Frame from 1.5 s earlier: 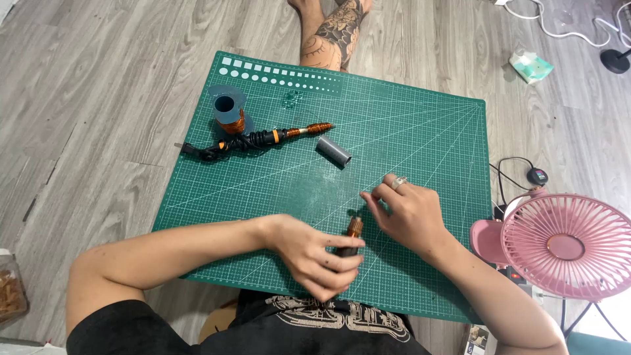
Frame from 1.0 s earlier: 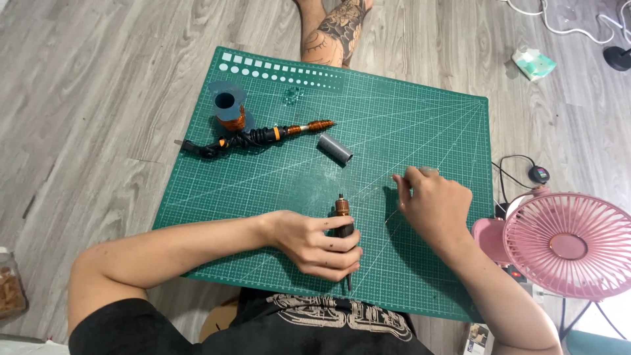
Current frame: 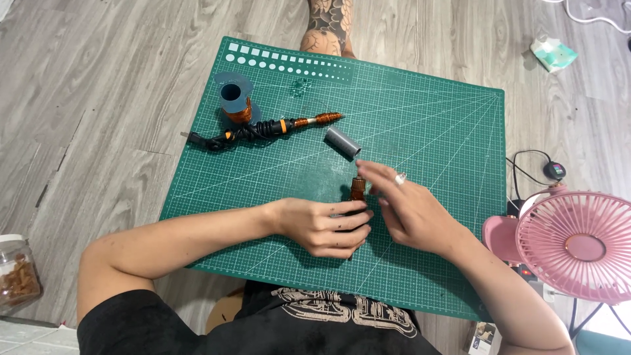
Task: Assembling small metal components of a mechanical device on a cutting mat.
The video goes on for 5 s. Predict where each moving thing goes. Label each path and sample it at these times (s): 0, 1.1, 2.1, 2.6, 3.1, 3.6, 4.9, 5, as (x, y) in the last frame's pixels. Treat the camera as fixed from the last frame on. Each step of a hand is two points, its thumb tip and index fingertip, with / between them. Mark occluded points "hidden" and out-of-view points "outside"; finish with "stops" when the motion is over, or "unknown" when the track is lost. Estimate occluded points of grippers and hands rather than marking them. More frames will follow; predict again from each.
copper-wound motor armature: (356, 205) (352, 212) (345, 195) (343, 190) (341, 200) (339, 200) (336, 192) (336, 191)
left hand: (361, 240)/(359, 236) (362, 241)/(366, 236) (359, 205)/(368, 188) (359, 198)/(367, 179) (359, 208)/(364, 193) (356, 209)/(364, 192) (359, 201)/(362, 185) (360, 201)/(363, 185)
right hand: (394, 199)/(360, 168) (395, 185)/(388, 177) (375, 189)/(370, 189) (372, 203)/(364, 200) (375, 191)/(373, 191) (372, 190)/(372, 187) (388, 182)/(377, 183) (391, 182)/(379, 178)

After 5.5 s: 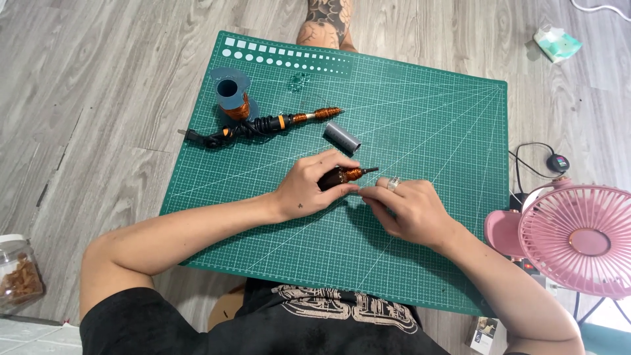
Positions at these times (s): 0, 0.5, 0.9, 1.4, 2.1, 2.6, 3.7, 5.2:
copper-wound motor armature: (333, 178) (333, 184) (325, 173) (331, 180) (328, 188) (330, 198) (332, 196) (331, 189)
left hand: (356, 185)/(357, 167) (354, 191)/(356, 172) (352, 179)/(354, 161) (354, 188)/(361, 167) (354, 194)/(358, 183) (354, 209)/(359, 193) (353, 201)/(351, 189) (351, 193)/(347, 178)
right hand: (369, 191)/(362, 194) (360, 202)/(352, 201) (371, 193)/(356, 190) (364, 197)/(346, 194) (375, 190)/(361, 189) (366, 187)/(364, 186) (361, 184)/(360, 184) (361, 189)/(358, 193)

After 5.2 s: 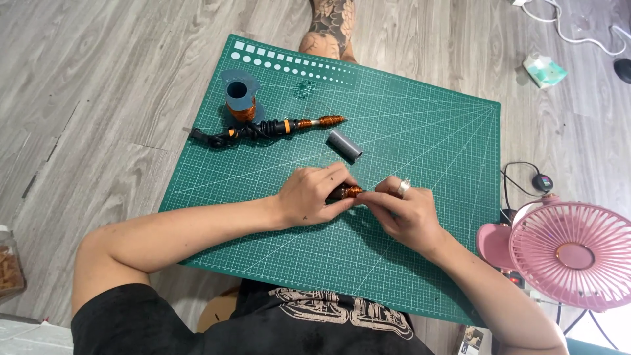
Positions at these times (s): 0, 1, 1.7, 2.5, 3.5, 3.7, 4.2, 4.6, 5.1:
copper-wound motor armature: (336, 193) (335, 178) (331, 165) (327, 166) (331, 166) (330, 167) (327, 162) (330, 166) (332, 167)
left hand: (356, 198)/(353, 184) (356, 183)/(357, 165) (338, 154)/(349, 154) (328, 148)/(334, 140) (330, 146)/(335, 141) (331, 147)/(335, 140) (325, 142)/(330, 138) (331, 147)/(333, 139) (337, 151)/(337, 142)
right hand: (366, 195)/(364, 199) (364, 199)/(359, 195) (352, 241)/(347, 215) (349, 242)/(333, 198) (354, 226)/(348, 217) (366, 217)/(364, 209) (342, 244)/(335, 233) (381, 195)/(381, 189) (371, 193)/(371, 172)

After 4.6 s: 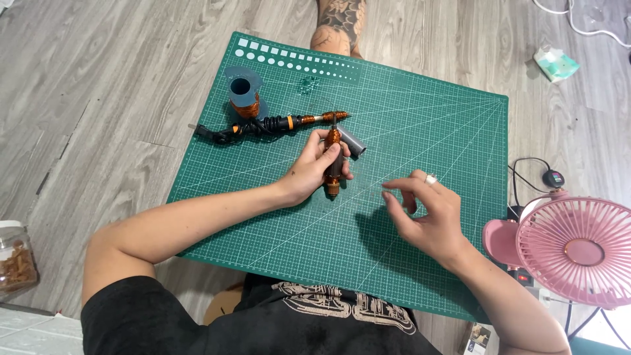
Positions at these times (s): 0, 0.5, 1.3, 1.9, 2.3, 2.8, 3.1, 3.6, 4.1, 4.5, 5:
left hand: (334, 144)/(336, 136) (340, 148)/(340, 138) (344, 155)/(340, 143) (340, 148)/(337, 140) (339, 148)/(334, 141) (327, 135)/(323, 136) (324, 133)/(321, 134) (323, 131)/(321, 133) (335, 143)/(331, 134) (344, 159)/(336, 139) (352, 169)/(348, 142)
right hand: (384, 192)/(383, 186) (374, 190)/(374, 168) (362, 194)/(362, 193) (354, 211)/(344, 210) (351, 223)/(337, 218) (369, 215)/(352, 201) (376, 215)/(360, 204) (373, 219)/(355, 201) (408, 191)/(391, 184) (420, 184)/(410, 181) (415, 189)/(421, 160)

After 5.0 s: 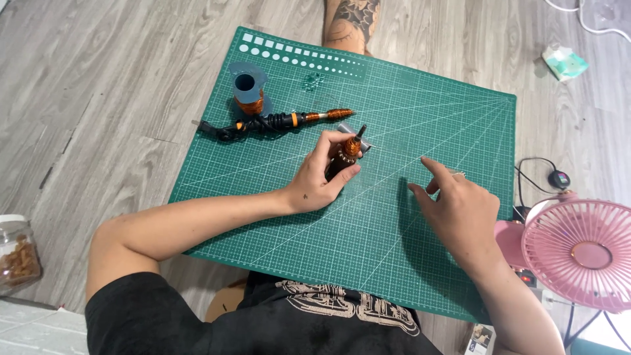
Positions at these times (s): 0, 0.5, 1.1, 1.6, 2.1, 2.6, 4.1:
copper-wound motor armature: (341, 162) (341, 159) (350, 184) (352, 185) (351, 187) (351, 186) (347, 181)
left hand: (357, 167)/(353, 139) (358, 166)/(360, 137) (365, 192)/(377, 169) (360, 186)/(376, 167) (355, 189)/(372, 177) (359, 188)/(371, 175) (363, 183)/(368, 173)
right hand: (420, 188)/(427, 159) (397, 186)/(393, 180) (388, 182)/(383, 183) (385, 202)/(375, 201) (403, 181)/(378, 169) (406, 180)/(383, 153) (399, 185)/(377, 162)

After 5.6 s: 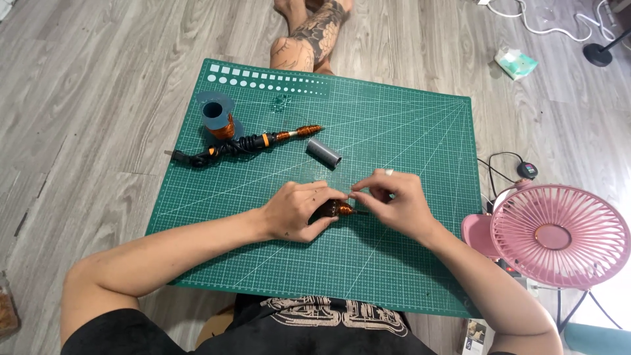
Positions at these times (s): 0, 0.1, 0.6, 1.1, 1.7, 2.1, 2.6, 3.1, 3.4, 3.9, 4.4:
copper-wound motor armature: (326, 208) (326, 208) (324, 189) (322, 200) (322, 210) (327, 204) (323, 197) (328, 218) (321, 229) (325, 242) (331, 248)
left hand: (336, 214)/(342, 199) (336, 213)/(348, 194) (334, 192)/(341, 178) (338, 201)/(342, 190) (335, 217)/(346, 204) (336, 204)/(349, 193) (338, 197)/(345, 184) (347, 229)/(352, 228) (344, 252)/(346, 258) (335, 269)/(339, 280) (332, 268)/(334, 285)
right hand: (356, 193)/(355, 191) (357, 191)/(357, 190) (349, 198)/(345, 194) (351, 195)/(348, 195) (350, 199)/(350, 179) (354, 191)/(354, 186) (351, 196)/(349, 191) (343, 215)/(343, 212) (333, 228)/(342, 228) (343, 221)/(322, 207) (340, 219)/(327, 203)

